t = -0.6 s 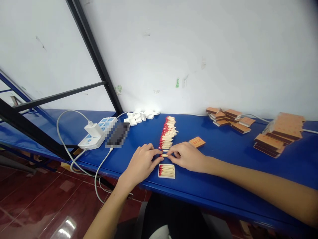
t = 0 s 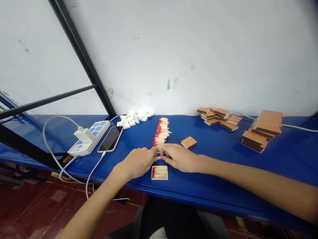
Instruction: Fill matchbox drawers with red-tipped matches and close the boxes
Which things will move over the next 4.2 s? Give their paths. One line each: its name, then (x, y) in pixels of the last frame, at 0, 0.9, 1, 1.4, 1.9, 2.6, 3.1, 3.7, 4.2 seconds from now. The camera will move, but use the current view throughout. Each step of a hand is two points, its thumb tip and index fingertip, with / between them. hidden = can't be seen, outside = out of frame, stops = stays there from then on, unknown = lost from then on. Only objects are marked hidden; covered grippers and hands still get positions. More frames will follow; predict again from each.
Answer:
small bunch of red-tipped matches: (159, 157) (159, 158) (159, 161) (159, 172) hidden hidden hidden hidden hidden
orange matchbox sleeve: (189, 142) (189, 142) (189, 142) (189, 142) (189, 142) (180, 170) (174, 172) (166, 174) (155, 189)
left hand: (156, 157)/(153, 158) (157, 160)/(154, 160) (157, 163)/(152, 165) (156, 175)/(154, 178) (159, 182)/(162, 172) (154, 180)/(163, 173) (156, 182)/(162, 171) (160, 190)/(157, 159) (161, 211)/(156, 168)
right hand: (163, 157)/(164, 158) (165, 158)/(168, 162) (165, 161)/(169, 165) (167, 173)/(171, 181) (167, 168)/(171, 173) (180, 178)/(180, 170) (173, 182)/(173, 172) (164, 185)/(164, 176) (157, 202)/(152, 188)

